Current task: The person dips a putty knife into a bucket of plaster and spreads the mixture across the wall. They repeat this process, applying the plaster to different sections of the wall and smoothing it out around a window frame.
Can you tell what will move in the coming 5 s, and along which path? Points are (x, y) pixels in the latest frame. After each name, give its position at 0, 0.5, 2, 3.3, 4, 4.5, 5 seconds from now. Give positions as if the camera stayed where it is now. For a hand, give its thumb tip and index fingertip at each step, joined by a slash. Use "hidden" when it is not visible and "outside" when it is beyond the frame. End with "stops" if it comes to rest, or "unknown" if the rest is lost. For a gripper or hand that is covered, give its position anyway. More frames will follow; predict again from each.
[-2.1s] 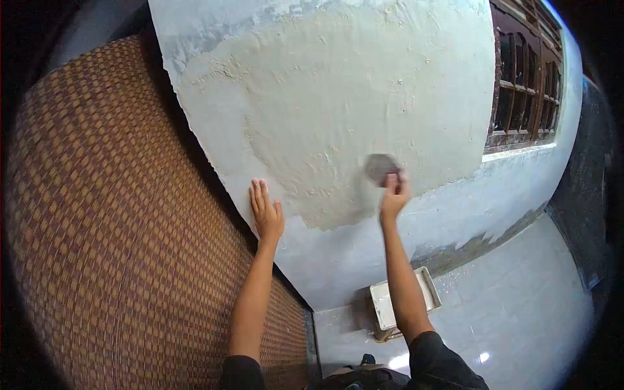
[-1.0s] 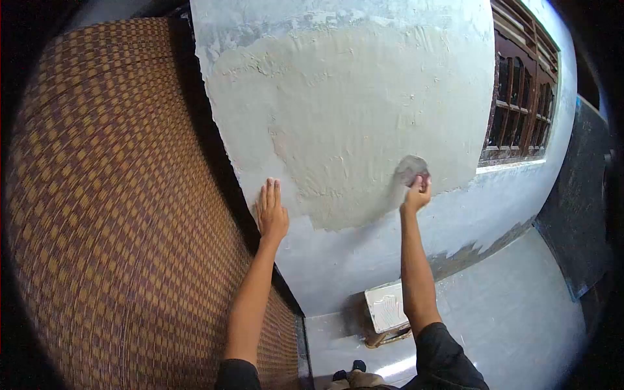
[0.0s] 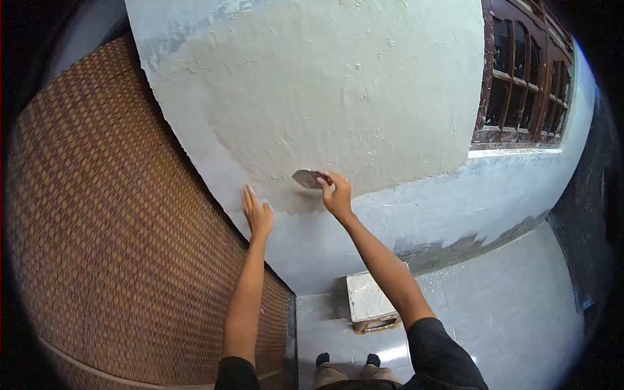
reddish plaster-smeared putty knife: (310, 178) (401, 198) (393, 308) (398, 301) (371, 279) (282, 223) (272, 196)
left hand: (261, 204)/(244, 184) (315, 251)/(302, 234) (353, 325)/(346, 319) (337, 316)/(330, 311) (304, 273)/(298, 265) (226, 191)/(214, 177) (223, 162)/(212, 145)
right hand: (324, 180)/(325, 173) (408, 203)/(411, 199) (400, 307)/(397, 307) (396, 296)/(397, 296) (380, 279)/(374, 275) (289, 231)/(287, 228) (267, 211)/(271, 202)

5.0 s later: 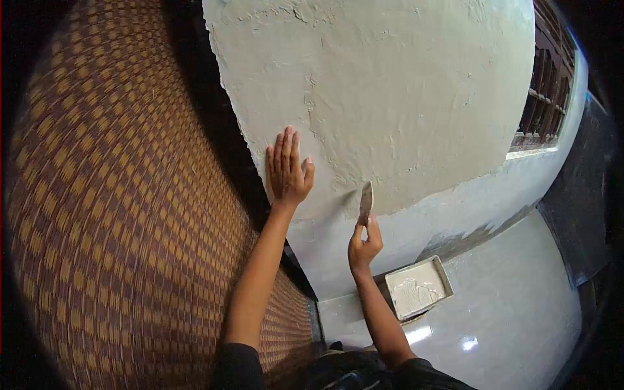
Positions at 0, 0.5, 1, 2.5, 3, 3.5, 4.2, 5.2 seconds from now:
reddish plaster-smeared putty knife: (367, 203) (343, 195) (337, 204) (366, 187) (368, 196) (399, 178) (430, 162) (356, 203)
right hand: (361, 220)/(366, 210) (333, 213)/(341, 197) (334, 220)/(336, 208) (376, 189)/(381, 182) (379, 197)/(382, 191) (408, 182)/(412, 175) (436, 166)/(440, 162) (366, 205)/(368, 198)

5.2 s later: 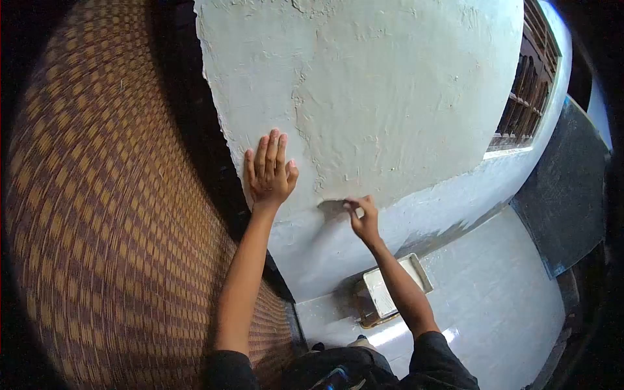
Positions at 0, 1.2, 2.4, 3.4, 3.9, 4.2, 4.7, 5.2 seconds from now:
reddish plaster-smeared putty knife: (335, 206) (343, 205) (342, 206) (365, 191) (393, 183) (391, 184) (389, 181) (374, 184)
right hand: (346, 207)/(348, 200) (353, 205)/(356, 198) (354, 206)/(358, 200) (376, 192)/(380, 186) (398, 187)/(402, 181) (399, 188)/(402, 183) (398, 183)/(401, 177) (385, 186)/(390, 177)

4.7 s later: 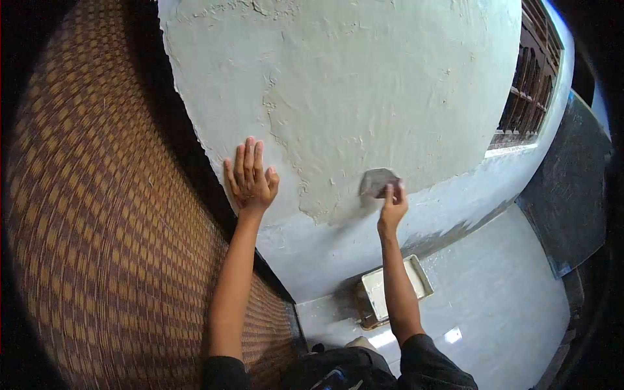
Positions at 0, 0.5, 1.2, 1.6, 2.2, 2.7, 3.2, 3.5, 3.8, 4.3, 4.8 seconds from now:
reddish plaster-smeared putty knife: (380, 183) (364, 186) (420, 179) (398, 179) (394, 173) (377, 169) (445, 178) (427, 241) (420, 277) (416, 292) (416, 292)
left hand: (268, 167)/(258, 143) (265, 168)/(253, 145) (280, 181)/(263, 157) (283, 193)/(269, 167) (284, 211)/(271, 185) (291, 216)/(275, 192) (356, 233)/(340, 218) (386, 265)/(375, 255) (384, 297)/(375, 292) (382, 317)/(373, 314) (382, 319)/(372, 317)
right hand: (389, 185)/(393, 179) (375, 188)/(380, 180) (415, 184)/(415, 181) (407, 180)/(409, 175) (405, 172)/(406, 168) (388, 169)/(391, 161) (453, 181)/(452, 177) (434, 238)/(432, 235) (425, 273)/(422, 273) (424, 290)/(419, 288) (421, 290)/(417, 289)

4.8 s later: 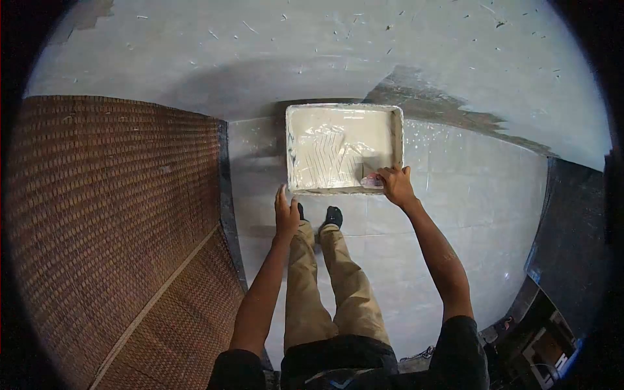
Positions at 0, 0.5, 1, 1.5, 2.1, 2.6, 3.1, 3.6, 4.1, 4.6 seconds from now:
reddish plaster-smeared putty knife: (372, 178) (370, 179) (386, 176) (401, 174) (530, 69) hidden hidden hidden hidden hidden
left hand: (294, 197)/(283, 185) (287, 203)/(277, 191) (277, 211)/(267, 199) (267, 207)/(257, 190) (117, 146)/(108, 102) unknown
right hand: (383, 181)/(377, 173) (379, 181)/(372, 174) (381, 168)/(384, 166) (406, 163)/(402, 161) (565, 103)/(547, 53) unknown

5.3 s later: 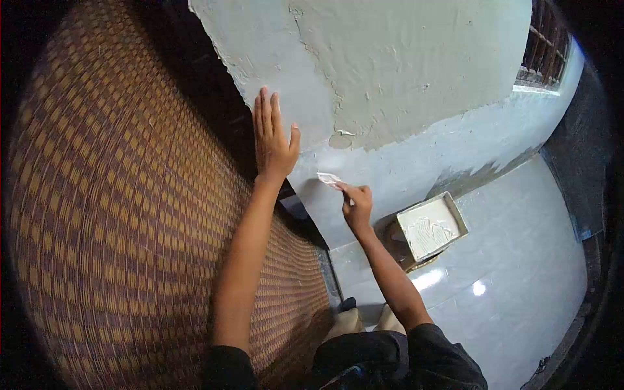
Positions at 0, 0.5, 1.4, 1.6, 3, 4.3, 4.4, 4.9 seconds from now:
reddish plaster-smeared putty knife: (331, 180) (362, 136) (340, 149) (409, 124) (350, 154) (366, 143) (406, 131) (408, 117)
right hand: (344, 192)/(340, 183) (376, 141)/(379, 133) (361, 148)/(364, 141) (418, 130)/(419, 126) (367, 156)/(366, 147) (380, 145)/(382, 141) (417, 137)/(418, 133) (420, 122)/(420, 118)

